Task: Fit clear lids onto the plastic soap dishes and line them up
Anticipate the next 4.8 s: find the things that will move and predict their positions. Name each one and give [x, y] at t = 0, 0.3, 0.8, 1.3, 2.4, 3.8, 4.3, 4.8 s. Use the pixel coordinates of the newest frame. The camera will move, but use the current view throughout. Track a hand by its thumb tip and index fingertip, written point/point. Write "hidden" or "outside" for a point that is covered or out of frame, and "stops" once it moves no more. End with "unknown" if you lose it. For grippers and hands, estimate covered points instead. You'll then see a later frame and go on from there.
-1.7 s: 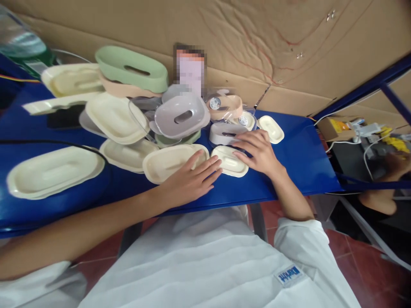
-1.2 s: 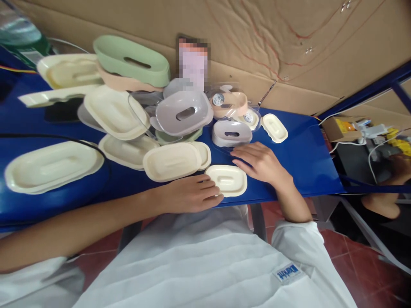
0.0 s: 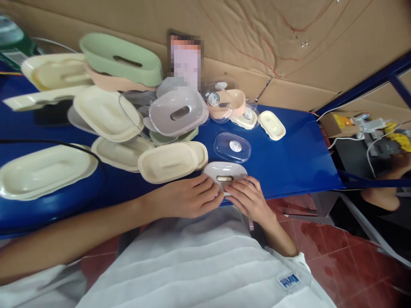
lilac slotted soap dish: [225, 177] [223, 180] [220, 181] [223, 182] [295, 152] [300, 151] stops
clear lid with sticker: [232, 147] [232, 147] [237, 147] [223, 180] [296, 150] [301, 149] stops
cream soap dish base: [272, 125] [272, 125] [272, 125] [272, 125] [272, 125] [271, 121] [270, 125] [228, 170]
lilac slotted soap dish: [179, 112] [179, 112] [179, 112] [179, 112] [179, 112] [179, 111] [183, 111] [213, 138]
left hand: [213, 197]/[221, 194] [212, 196]/[217, 194] [214, 194]/[225, 189] [212, 196]/[220, 196] [213, 195]/[219, 194] [177, 140]/[181, 129] [167, 135]/[166, 122] [192, 160]/[203, 157]
right hand: [227, 197]/[221, 190] [237, 192]/[230, 181] [250, 166]/[250, 145] [238, 197]/[236, 176] [266, 157]/[271, 137] [257, 129]/[259, 121] [269, 128]/[266, 122] [238, 184]/[234, 171]

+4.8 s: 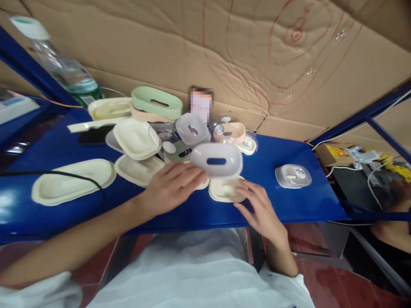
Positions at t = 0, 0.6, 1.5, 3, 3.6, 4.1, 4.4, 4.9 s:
lilac slotted soap dish: [216, 160] [230, 183] [229, 185] [233, 185] [236, 186] [234, 184] [233, 184] [286, 155]
clear lid with sticker: [221, 133] [221, 133] [221, 131] [234, 183] [236, 184] [235, 181] [234, 181] [286, 152]
left hand: [197, 178]/[207, 176] [209, 195]/[221, 194] [205, 195]/[219, 196] [211, 195]/[226, 192] [212, 204]/[228, 198] [215, 202]/[226, 191] [214, 201]/[225, 192] [210, 201]/[224, 198]
right hand: [237, 205]/[234, 190] [241, 202]/[239, 192] [212, 146]/[214, 123] [240, 206]/[235, 193] [246, 204]/[248, 190] [243, 200]/[241, 182] [239, 201]/[241, 177] [286, 167]/[291, 148]

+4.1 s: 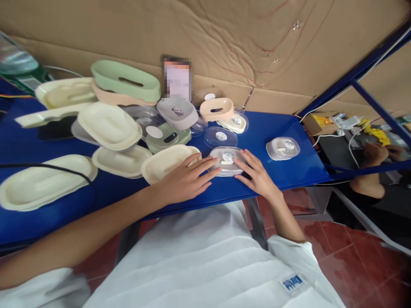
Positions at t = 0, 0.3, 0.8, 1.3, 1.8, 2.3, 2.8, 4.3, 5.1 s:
lilac slotted soap dish: [227, 162] [226, 162] [275, 128] [264, 124] stops
clear lid with sticker: [227, 159] [226, 159] [275, 125] [265, 122] stops
cream soap dish base: [168, 163] [168, 163] [168, 163] [168, 163] [168, 163] [167, 164] [140, 210] [214, 177] [216, 176]
peach slotted soap dish: [216, 110] [216, 110] [216, 110] [216, 110] [216, 110] [216, 110] [216, 110] [220, 162] [215, 171]
cream soap dish base: [192, 157] [192, 157] [192, 157] [192, 157] [192, 157] [192, 157] [172, 160] [164, 159] [164, 159]
left hand: [210, 182]/[220, 171] [209, 181]/[218, 172] [205, 182]/[218, 176] [203, 181]/[208, 176] [194, 173]/[198, 174] [186, 157]/[191, 153] [153, 129]/[154, 133] [200, 178]/[210, 178] [203, 187]/[204, 185]
right hand: [237, 177]/[233, 159] [234, 178]/[233, 155] [276, 141]/[280, 121] [267, 133]/[268, 119] [218, 120]/[214, 108] [201, 123]/[189, 111] [177, 193]/[157, 187] [233, 181]/[228, 172] [233, 155]/[227, 141]

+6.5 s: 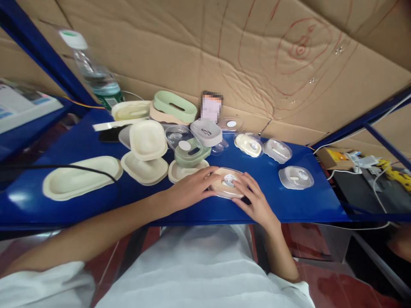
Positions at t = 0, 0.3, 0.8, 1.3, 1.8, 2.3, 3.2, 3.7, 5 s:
peach slotted soap dish: [227, 183] [243, 186] [271, 172] stops
clear lid with sticker: [228, 181] [244, 183] [272, 170] stops
cream soap dish base: [187, 170] [187, 170] [187, 170] [187, 170] [187, 170] [187, 170] [211, 190] [213, 186] [217, 191]
lilac slotted soap dish: [206, 132] [206, 132] [204, 132] [230, 150] [235, 153] [236, 152] [233, 169] [234, 170] [218, 184]
clear lid with sticker: [184, 143] [184, 143] [184, 143] [180, 141] [217, 168] [182, 145] [182, 145] [182, 145] [219, 175]
small green slotted soap dish: [192, 152] [192, 152] [192, 152] [193, 148] [206, 158] [203, 158] [209, 153] stops
left hand: [214, 191]/[222, 178] [218, 190]/[223, 180] [212, 185]/[212, 180] [181, 157]/[194, 151] [199, 171]/[219, 168] [205, 177]/[206, 181] [215, 207]/[228, 196] [198, 193]/[205, 184] [209, 190]/[211, 190]
right hand: [234, 199]/[233, 181] [251, 201]/[248, 183] [208, 148]/[206, 128] [240, 167]/[237, 160] [241, 164]/[238, 161] [240, 164]/[238, 161] [246, 171]/[242, 166] [227, 182]/[224, 181] [225, 191]/[237, 165]

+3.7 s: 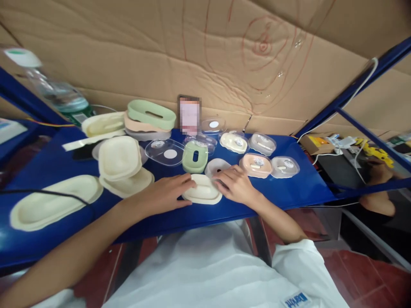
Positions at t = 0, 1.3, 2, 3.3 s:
cream soap dish base: [202, 189] [199, 193] [203, 192] [214, 194]
lilac slotted soap dish: [218, 169] [199, 186] [203, 186] [214, 187]
clear lid with sticker: [166, 152] [203, 177] [205, 182] [216, 185]
left hand: [188, 198]/[194, 188] [190, 194]/[193, 193] [202, 198]/[205, 181] [205, 200]/[213, 191]
right hand: [215, 183]/[212, 182] [212, 191]/[218, 164] [218, 191]/[207, 177] [226, 202]/[220, 181]

